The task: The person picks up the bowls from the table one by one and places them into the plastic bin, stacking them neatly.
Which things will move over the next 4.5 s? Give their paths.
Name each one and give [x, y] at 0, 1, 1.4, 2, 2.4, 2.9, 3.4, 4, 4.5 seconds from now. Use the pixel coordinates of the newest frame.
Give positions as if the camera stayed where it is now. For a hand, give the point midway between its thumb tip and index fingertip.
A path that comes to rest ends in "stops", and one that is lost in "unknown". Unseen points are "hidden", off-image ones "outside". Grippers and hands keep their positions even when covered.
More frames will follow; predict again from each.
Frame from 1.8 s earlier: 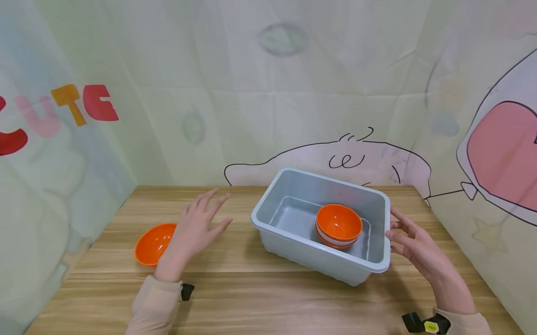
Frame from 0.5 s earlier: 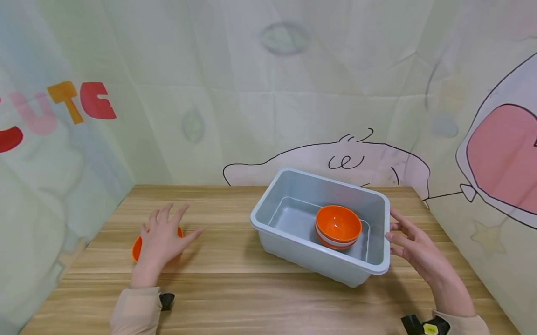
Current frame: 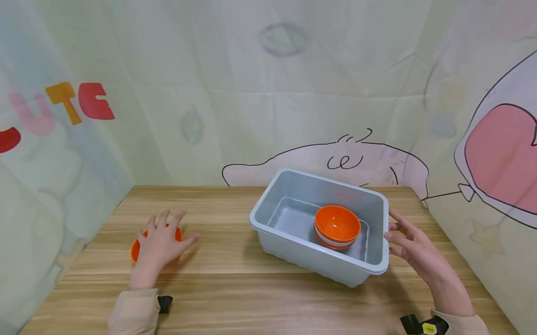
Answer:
orange bowl: [156, 246] [156, 246] [156, 246] [157, 246] [158, 245] [161, 243] [172, 243] [183, 240] [191, 236]
left hand: [184, 222] [178, 229] [177, 230] [174, 233] [172, 234] [175, 233] [184, 233] [196, 231] [203, 229]

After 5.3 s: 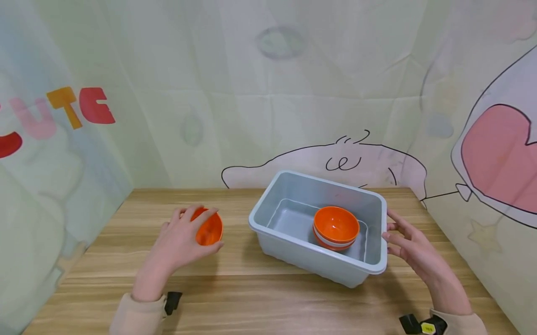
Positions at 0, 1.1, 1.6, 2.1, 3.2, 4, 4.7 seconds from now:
orange bowl: [199, 230] [219, 212] [235, 206] [250, 200] [286, 201] [309, 203] [324, 204]
left hand: [211, 224] [230, 208] [245, 205] [258, 200] [294, 206] [314, 210] [327, 213]

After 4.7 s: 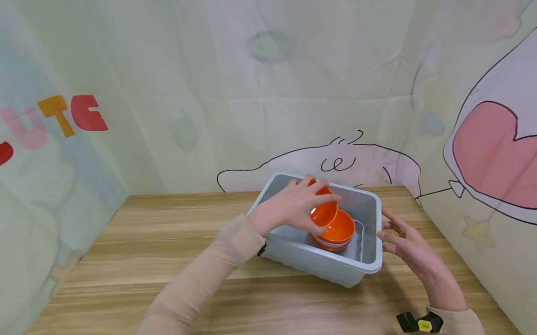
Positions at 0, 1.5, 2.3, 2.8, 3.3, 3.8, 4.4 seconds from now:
orange bowl: [318, 205] [333, 209] [335, 212] [334, 216] [334, 219] [333, 222] [333, 225]
left hand: [322, 214] [336, 222] [338, 223] [336, 226] [337, 227] [338, 230] [338, 232]

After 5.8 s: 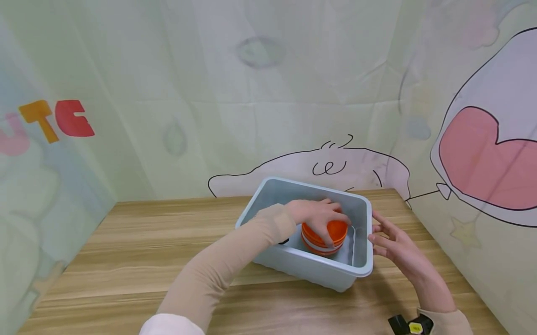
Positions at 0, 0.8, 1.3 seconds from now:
left hand: [331, 234] [334, 220] [330, 210]
right hand: [357, 221] [358, 219] [364, 212]

